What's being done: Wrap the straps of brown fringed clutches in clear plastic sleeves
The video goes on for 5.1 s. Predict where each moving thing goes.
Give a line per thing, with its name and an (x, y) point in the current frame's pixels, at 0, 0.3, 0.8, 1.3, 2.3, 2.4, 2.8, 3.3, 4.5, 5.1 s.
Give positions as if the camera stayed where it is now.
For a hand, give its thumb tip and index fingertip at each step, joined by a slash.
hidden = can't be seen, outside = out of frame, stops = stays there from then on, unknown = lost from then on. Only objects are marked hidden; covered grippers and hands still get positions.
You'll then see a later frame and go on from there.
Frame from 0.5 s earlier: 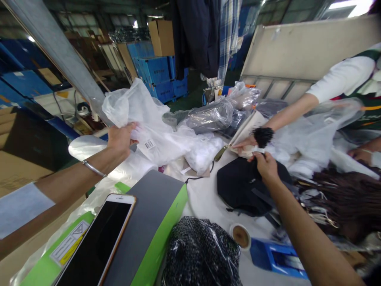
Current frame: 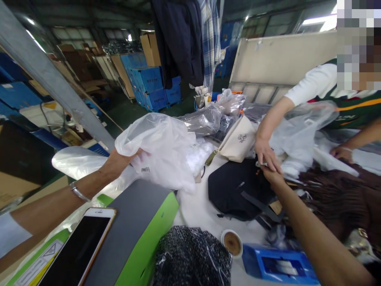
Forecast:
translucent white plastic bag with barcode label: (162, 149) (165, 149) (161, 144) (214, 156) hidden hidden hidden (158, 147) (209, 257) hidden
black tassel bundle: (255, 142) (262, 143) (273, 144) (273, 144) hidden hidden hidden hidden hidden hidden
left hand: (146, 148)/(144, 154) (148, 150)/(145, 158) (155, 137)/(152, 142) (200, 160)/(200, 157) (247, 241)/(282, 252) (247, 238)/(281, 247) (254, 238)/(270, 238) (97, 143)/(85, 96) unknown

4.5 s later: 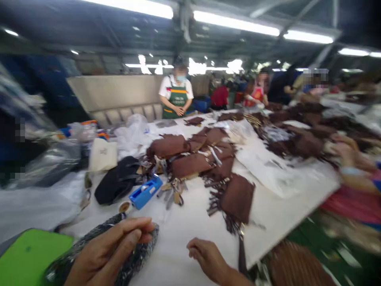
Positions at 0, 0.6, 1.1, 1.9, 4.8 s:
right hand: (191, 249)/(187, 250) outside unknown

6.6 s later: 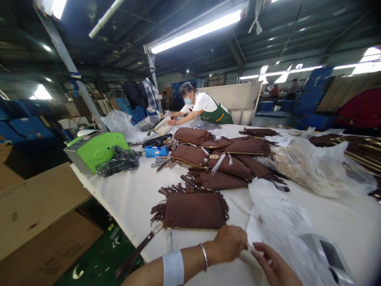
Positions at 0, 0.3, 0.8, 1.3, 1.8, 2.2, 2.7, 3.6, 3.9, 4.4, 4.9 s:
clear plastic strap sleeve: (250, 247) (251, 242) (259, 254) (226, 270) outside outside outside outside outside outside outside
left hand: (248, 249)/(244, 248) (251, 249)/(248, 241) (251, 258)/(254, 250) (216, 253)/(225, 253) outside outside outside outside outside outside outside
right hand: (256, 257)/(256, 250) (258, 247)/(258, 250) (267, 249)/(268, 256) (229, 275)/(227, 279) (148, 280)/outside outside outside outside (117, 272)/(121, 273) (121, 262)/(123, 266) (120, 262)/(124, 272)

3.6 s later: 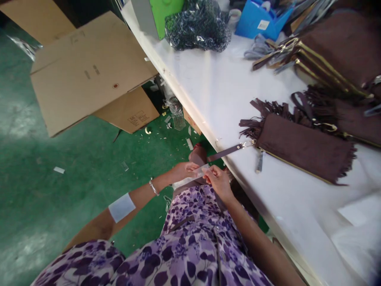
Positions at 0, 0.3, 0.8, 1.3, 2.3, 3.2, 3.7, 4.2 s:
brown fringed clutch with wrist strap: (304, 148) (304, 148) (302, 146) (303, 146) (298, 146) (285, 150) (285, 149) (285, 153)
clear plastic strap sleeve: (190, 177) (192, 174) (191, 175) (196, 174) (199, 184) (209, 179) (217, 177) (220, 184)
left hand: (197, 175)/(198, 170) (202, 171)/(199, 175) (202, 169)/(202, 173) (206, 172)/(205, 173) (218, 169)/(216, 170) (231, 167)/(226, 168) (238, 161)/(233, 163) (240, 168)/(235, 170)
right hand: (205, 169)/(208, 176) (216, 161)/(212, 161) (220, 157)/(217, 159) (220, 157)/(220, 164) (222, 160)/(215, 165) unknown

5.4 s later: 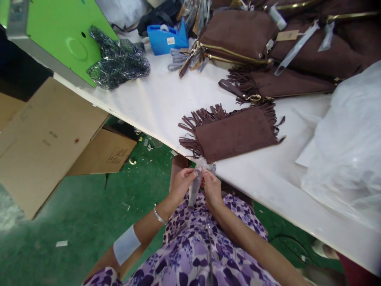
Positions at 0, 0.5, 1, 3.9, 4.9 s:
brown fringed clutch with wrist strap: (235, 133) (231, 133) (227, 138) (224, 139) (230, 139)
clear plastic strap sleeve: (195, 186) (196, 188) (189, 190) (192, 181) (191, 192)
left hand: (197, 173)/(196, 171) (200, 179)/(197, 182) (197, 179)/(196, 182) (200, 179)/(197, 178) (192, 184)/(196, 179)
right hand: (205, 170)/(199, 174) (205, 169)/(202, 176) (204, 182)/(196, 177) outside (197, 180)/(192, 180)

